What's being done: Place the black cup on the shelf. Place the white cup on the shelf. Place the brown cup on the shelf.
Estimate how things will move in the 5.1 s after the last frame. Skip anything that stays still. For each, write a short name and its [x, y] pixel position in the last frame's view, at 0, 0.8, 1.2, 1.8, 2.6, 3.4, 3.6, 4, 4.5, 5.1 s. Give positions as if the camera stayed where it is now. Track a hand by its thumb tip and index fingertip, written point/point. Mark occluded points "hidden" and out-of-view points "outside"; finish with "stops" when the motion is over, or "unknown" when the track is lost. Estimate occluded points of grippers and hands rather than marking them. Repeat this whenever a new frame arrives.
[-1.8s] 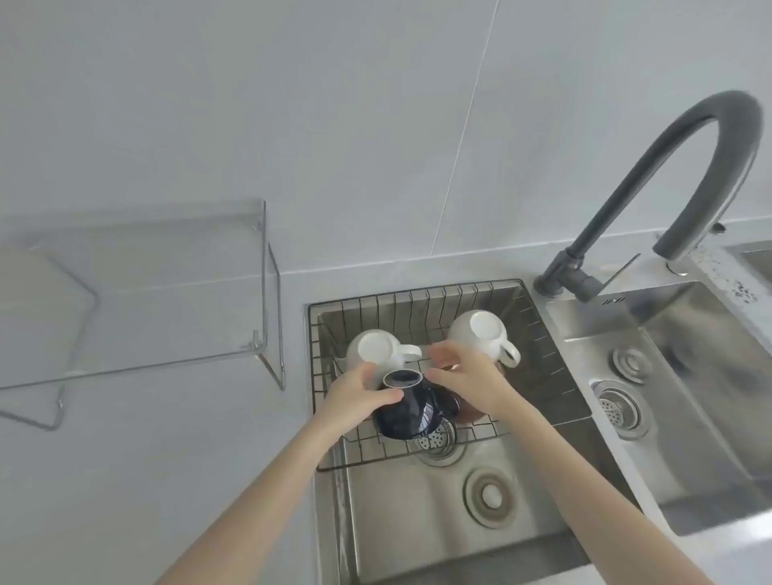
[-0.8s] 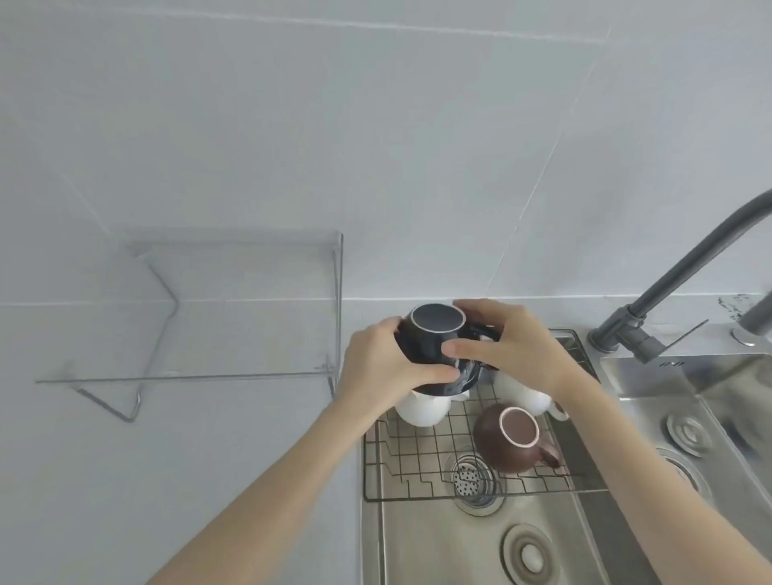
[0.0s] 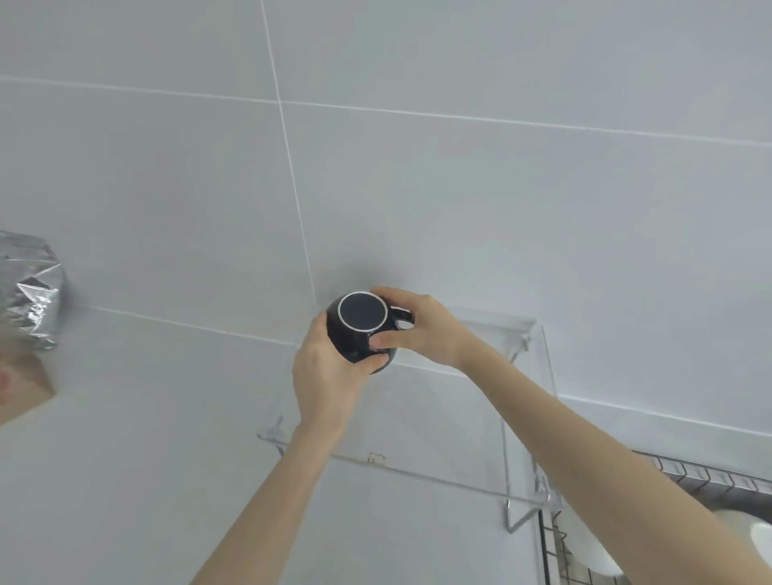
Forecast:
white cup: [587, 545] [587, 545] [587, 545] [600, 528] [596, 520] [414, 383] [358, 382] [337, 385] [332, 384] [307, 390]
left hand: [393, 352]/[347, 309] [374, 338]/[315, 301] [422, 333]/[385, 290] outside/[646, 549] [655, 556]/[612, 492] [458, 444]/[428, 380] [373, 434]/[366, 373] [316, 427]/[332, 365] [318, 433]/[338, 367] outside/[704, 548]
right hand: [372, 343]/[366, 299] [364, 327]/[359, 288] [428, 308]/[425, 275] [681, 490]/[662, 484] [655, 500]/[640, 504] [453, 357]/[502, 402] [390, 361]/[423, 405] [367, 363]/[389, 410] [381, 366]/[376, 398] outside/[767, 526]

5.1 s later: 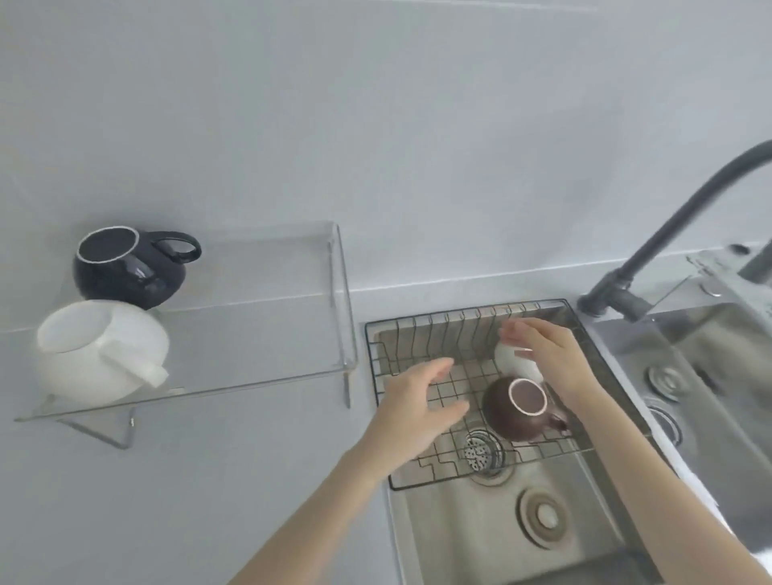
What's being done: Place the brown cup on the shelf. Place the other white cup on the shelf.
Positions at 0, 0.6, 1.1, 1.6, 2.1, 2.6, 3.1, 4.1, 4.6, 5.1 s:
brown cup: [519, 409] [523, 402] [497, 325] [295, 231] [278, 255] [284, 247] [277, 253] stops
white cup: [517, 359] [517, 359] [517, 359] [517, 359] [517, 359] [517, 359] [517, 359] [508, 301] [292, 295] [276, 323]
left hand: [470, 406]/[456, 356] [533, 430]/[509, 384] [518, 348]/[477, 303] [318, 237]/[278, 224] [294, 254]/[260, 256] [309, 251]/[253, 236] [507, 334]/[485, 305] [521, 324]/[481, 302] [309, 332]/[280, 296] [288, 355]/[267, 324]
right hand: [516, 328]/[500, 326] [540, 392]/[533, 405] [517, 304]/[505, 311] [306, 185]/[318, 212] [279, 212]/[303, 241] [327, 196]/[328, 218] [553, 309]/[540, 317] [540, 290]/[528, 299] [338, 278]/[303, 276] [319, 307]/[287, 303]

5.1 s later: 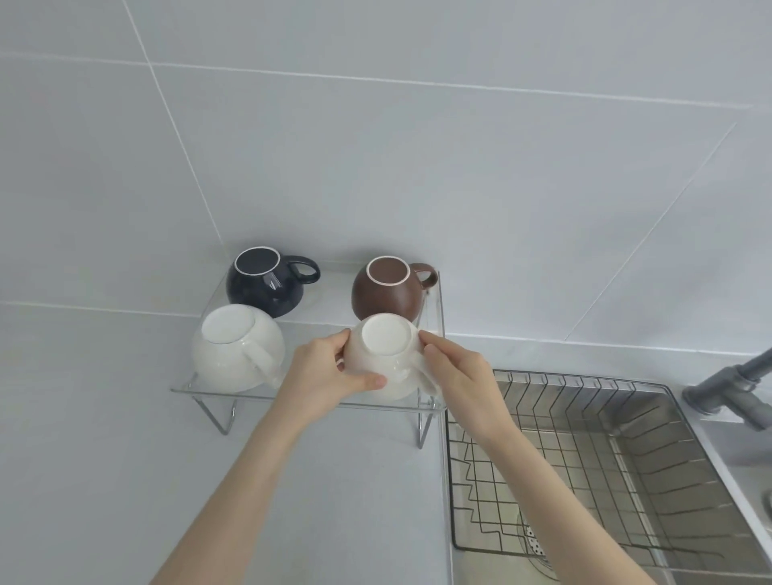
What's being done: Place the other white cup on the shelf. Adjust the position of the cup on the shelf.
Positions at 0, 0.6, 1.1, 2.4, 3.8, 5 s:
black cup: [264, 282] [264, 282] [264, 282] [264, 282] [260, 281] [241, 287]
left hand: [396, 386]/[374, 353] [359, 334]/[359, 329] [353, 356]/[363, 355] [322, 244]/[334, 264] [195, 247]/[230, 268] [157, 295]/[213, 304]

